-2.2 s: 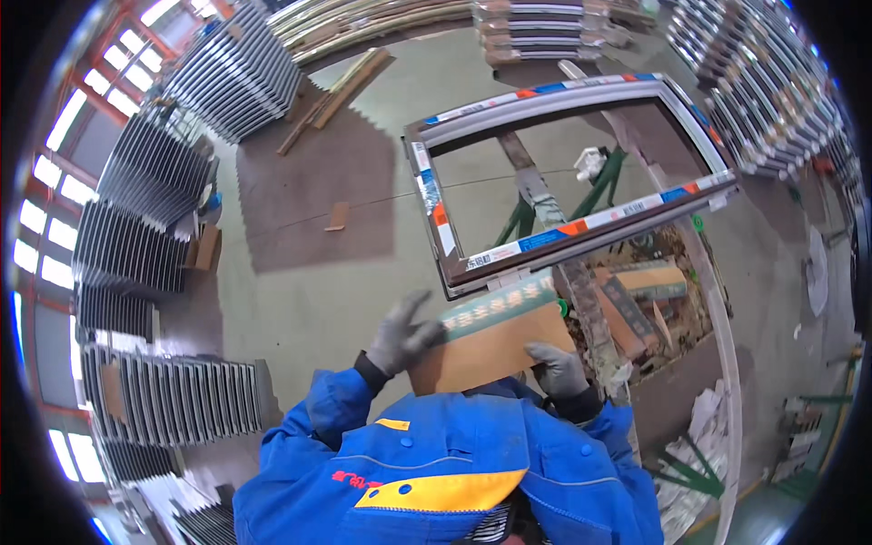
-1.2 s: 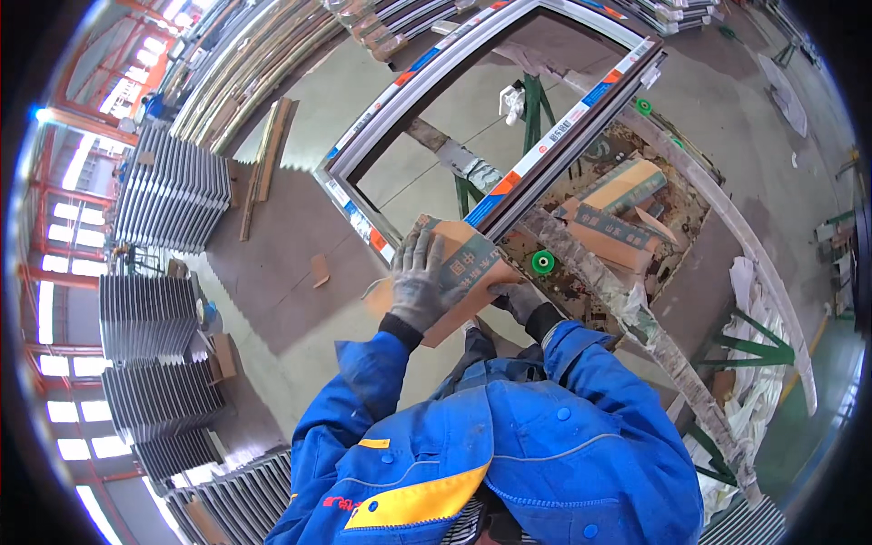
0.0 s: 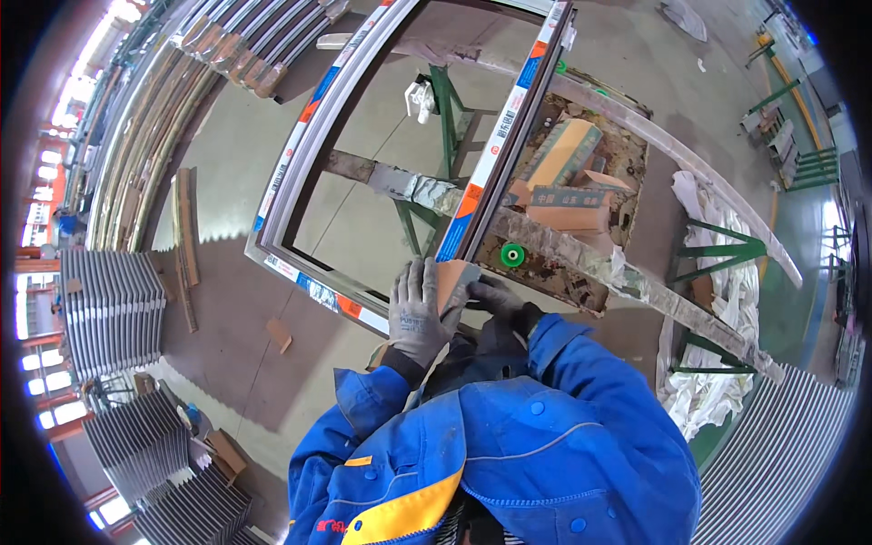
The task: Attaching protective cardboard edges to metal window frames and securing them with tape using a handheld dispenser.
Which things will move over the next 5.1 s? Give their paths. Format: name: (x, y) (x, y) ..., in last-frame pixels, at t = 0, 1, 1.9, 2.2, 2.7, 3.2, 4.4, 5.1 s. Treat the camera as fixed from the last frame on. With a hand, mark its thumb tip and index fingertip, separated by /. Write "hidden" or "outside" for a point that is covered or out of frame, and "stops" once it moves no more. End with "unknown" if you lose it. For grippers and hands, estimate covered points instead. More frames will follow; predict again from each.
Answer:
brown cardboard piece with green printed stripe: (451, 286) (441, 295) (423, 341) (410, 355) hidden hidden (436, 315) (431, 322)
green roll of clear wrapping tape: (512, 255) (537, 278) (433, 284) (424, 295) (406, 289) (389, 289) (480, 304) hidden
left hand: (458, 303)/(428, 260) (454, 304)/(451, 286) (418, 288)/(421, 282) (397, 294)/(403, 296) (386, 270)/(392, 274) (370, 263)/(374, 257) (402, 262)/(400, 263) (396, 271)/(395, 269)
right hand: (471, 286)/(461, 278) (544, 283)/(533, 246) (444, 300)/(433, 255) (432, 322)/(421, 268) (417, 315)/(408, 245) (407, 302)/(400, 259) (473, 327)/(484, 266) (447, 297)/(459, 258)

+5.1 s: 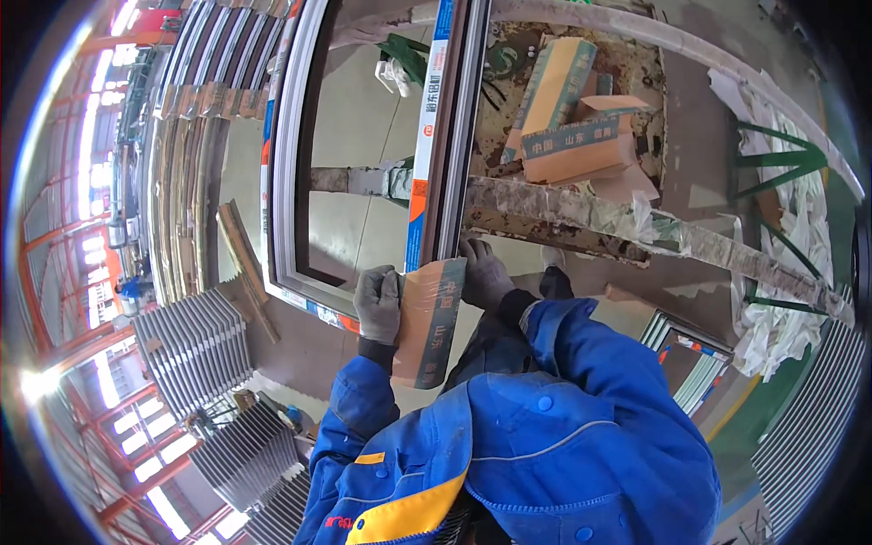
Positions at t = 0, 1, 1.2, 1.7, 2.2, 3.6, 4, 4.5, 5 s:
brown cardboard piece with green printed stripe: (429, 322) (425, 317) (430, 316) (430, 316) (432, 323) (456, 323) (446, 335) (428, 328) (428, 328)
green roll of clear wrapping tape: hidden hidden hidden hidden (439, 246) (370, 268) (402, 305) (415, 310) (495, 261)
left hand: (388, 275)/(388, 273) (411, 285)/(413, 263) (417, 275)/(420, 252) (450, 261)/(459, 260) (433, 247)/(445, 238) (372, 284)/(389, 255) (404, 316)/(419, 289) (410, 306)/(420, 289) (409, 303)/(414, 292)
right hand: (460, 281)/(463, 238) (458, 269)/(447, 262) (470, 279)/(455, 279) (491, 281)/(477, 273) (458, 308)/(455, 278) (438, 278)/(476, 238) (430, 281)/(478, 241) (425, 331)/(400, 278) (492, 278)/(503, 232)

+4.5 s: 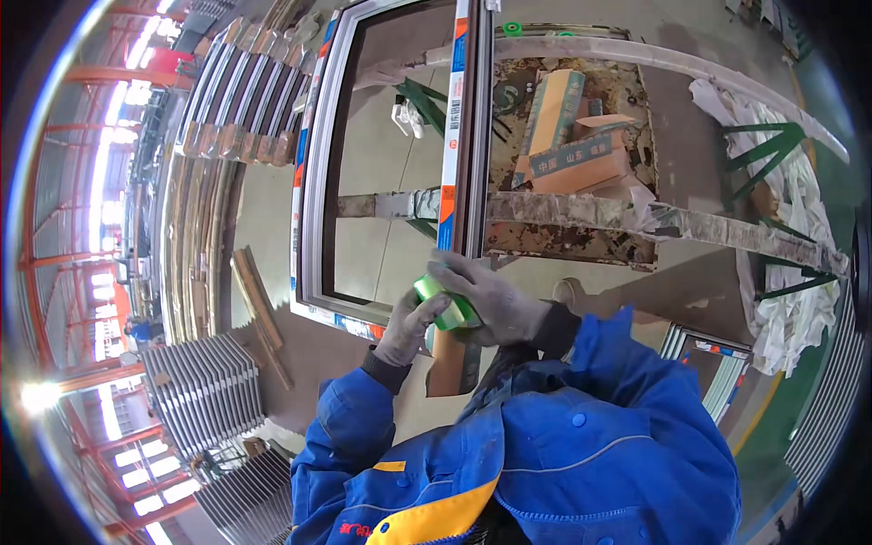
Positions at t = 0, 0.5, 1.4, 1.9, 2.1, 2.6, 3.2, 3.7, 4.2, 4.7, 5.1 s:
brown cardboard piece with green printed stripe: (454, 352) (454, 352) (454, 352) (454, 352) (454, 352) (454, 352) (454, 352) (454, 352) (454, 352) (454, 352) (484, 308)
green roll of clear wrapping tape: (447, 302) (514, 271) (401, 271) (397, 304) (440, 336) (417, 316) (396, 298) (434, 356) (414, 304) (401, 268) (408, 312)
left hand: (442, 298)/(449, 288) (440, 301)/(443, 293) (407, 274)/(417, 259) (388, 306)/(408, 269) (384, 314)/(404, 278) (421, 291)/(430, 286) (387, 298)/(415, 269) (410, 346)/(428, 301) (419, 277)/(428, 274) (397, 265)/(425, 256) (411, 329)/(437, 296)
right hand: (457, 325)/(435, 265) (513, 288)/(520, 242) (470, 291)/(471, 286) (404, 331)/(386, 278) (442, 355)/(436, 291) (449, 298)/(446, 276) (482, 306)/(484, 279) (436, 371)/(437, 319) (454, 313)/(452, 289) (491, 313)/(499, 296) (477, 363)/(496, 340)

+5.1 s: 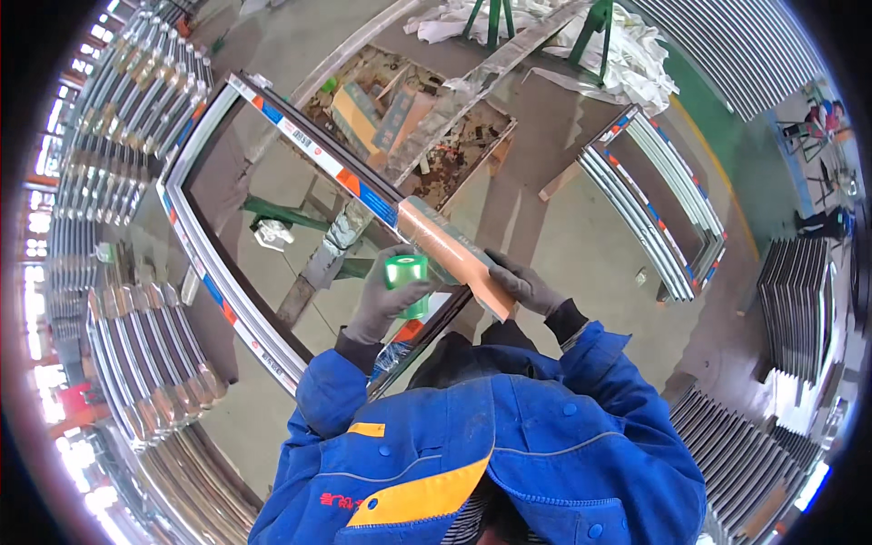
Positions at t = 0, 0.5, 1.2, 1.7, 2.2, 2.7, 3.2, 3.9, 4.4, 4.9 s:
brown cardboard piece with green printed stripe: (456, 256) (472, 259) (463, 255) (462, 259) (453, 253) (454, 250) (451, 249) (441, 245) (423, 235) (442, 244)
green roll of clear wrapping tape: (406, 283) (442, 259) (447, 254) (444, 258) (439, 256) (444, 256) (456, 264) (461, 254) (457, 265) (460, 254)
left hand: (423, 286)/(412, 251) (456, 279)/(436, 235) (465, 276)/(446, 226) (458, 282)/(449, 227) (450, 278)/(444, 229) (453, 278)/(446, 227) (464, 278)/(447, 234) (462, 273)/(447, 223) (456, 280)/(444, 231) (465, 294)/(444, 264)
right hand: (498, 270)/(489, 254) (487, 275)/(480, 252) (471, 259)/(491, 249) (500, 258)/(486, 247) (474, 270)/(467, 267) (492, 270)/(472, 261) (480, 276)/(465, 258) (464, 305)/(484, 257) (439, 294)/(474, 246) (446, 269)/(489, 223)

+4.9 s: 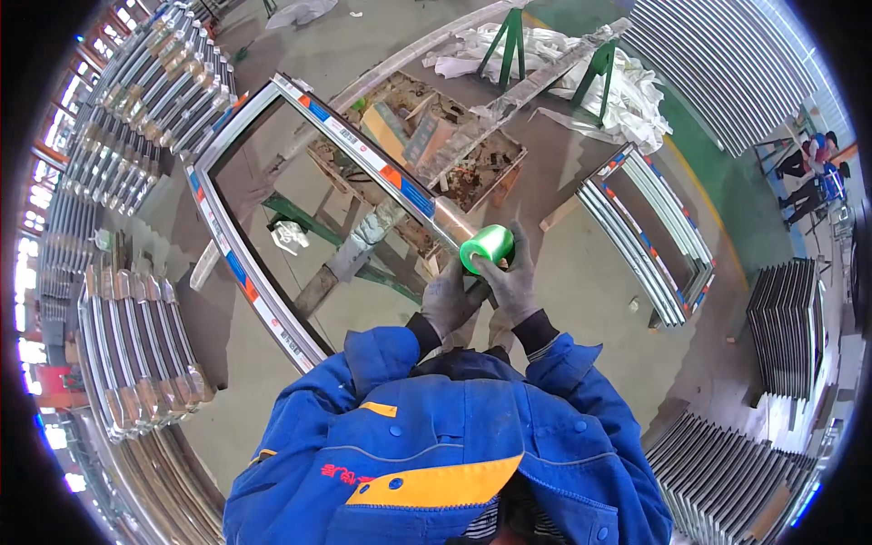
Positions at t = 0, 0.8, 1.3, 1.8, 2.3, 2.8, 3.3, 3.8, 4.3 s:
green roll of clear wrapping tape: (486, 249) (541, 291) (464, 293) (394, 294) (433, 275) (416, 284) (405, 290) (429, 270) (558, 251)
left hand: (489, 286)/(470, 259) (478, 282)/(463, 272) (414, 294)/(415, 285) (397, 276)/(400, 276) (435, 280)/(436, 260) (431, 286)/(431, 284) (413, 289)/(413, 266) (431, 265)/(430, 249) (453, 274)/(454, 261)
right hand: (475, 260)/(512, 224) (529, 310)/(547, 265) (445, 304)/(431, 296) (456, 313)/(447, 304) (433, 304)/(447, 243) (474, 299)/(473, 289) (449, 307)/(441, 292) (445, 300)/(455, 242) (542, 271)/(565, 223)

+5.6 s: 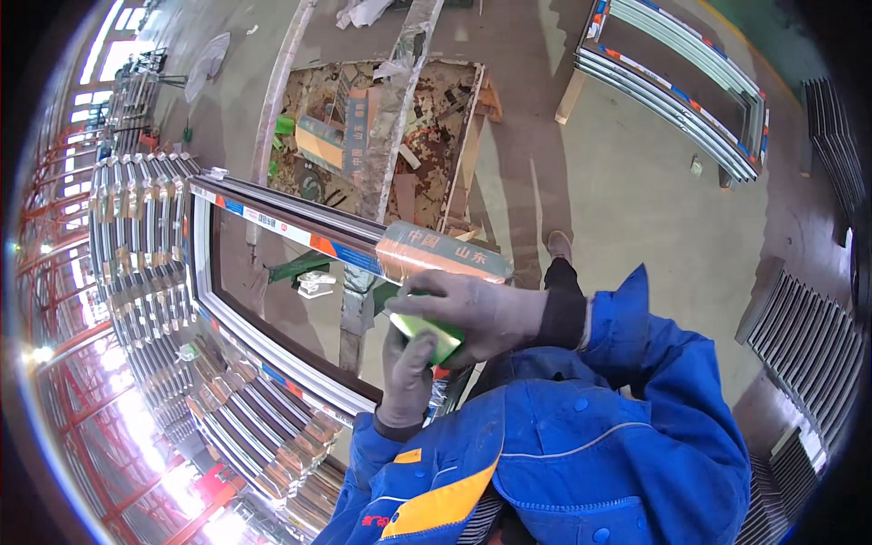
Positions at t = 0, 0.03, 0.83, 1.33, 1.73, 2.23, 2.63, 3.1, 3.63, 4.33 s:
green roll of clear wrapping tape: (428, 334) (435, 331) (409, 321) (399, 317) (408, 341) (551, 307) (475, 311) (394, 314) (470, 350) (529, 326)
left hand: (421, 338)/(420, 297) (425, 337)/(421, 296) (452, 299)/(443, 280) (377, 321)/(399, 293) (423, 370)/(416, 321) (466, 337)/(466, 324) (435, 293)/(447, 290) (385, 321)/(400, 298) (472, 388)/(451, 330) (488, 307)/(461, 297)
right hand: (445, 363)/(393, 305) (455, 358)/(400, 296) (477, 307)/(463, 286) (534, 288)/(528, 260) (441, 383)/(437, 335) (541, 291)/(543, 282) (478, 271)/(477, 262) (493, 290)/(492, 287) (467, 347)/(469, 307) (516, 336)/(509, 294)

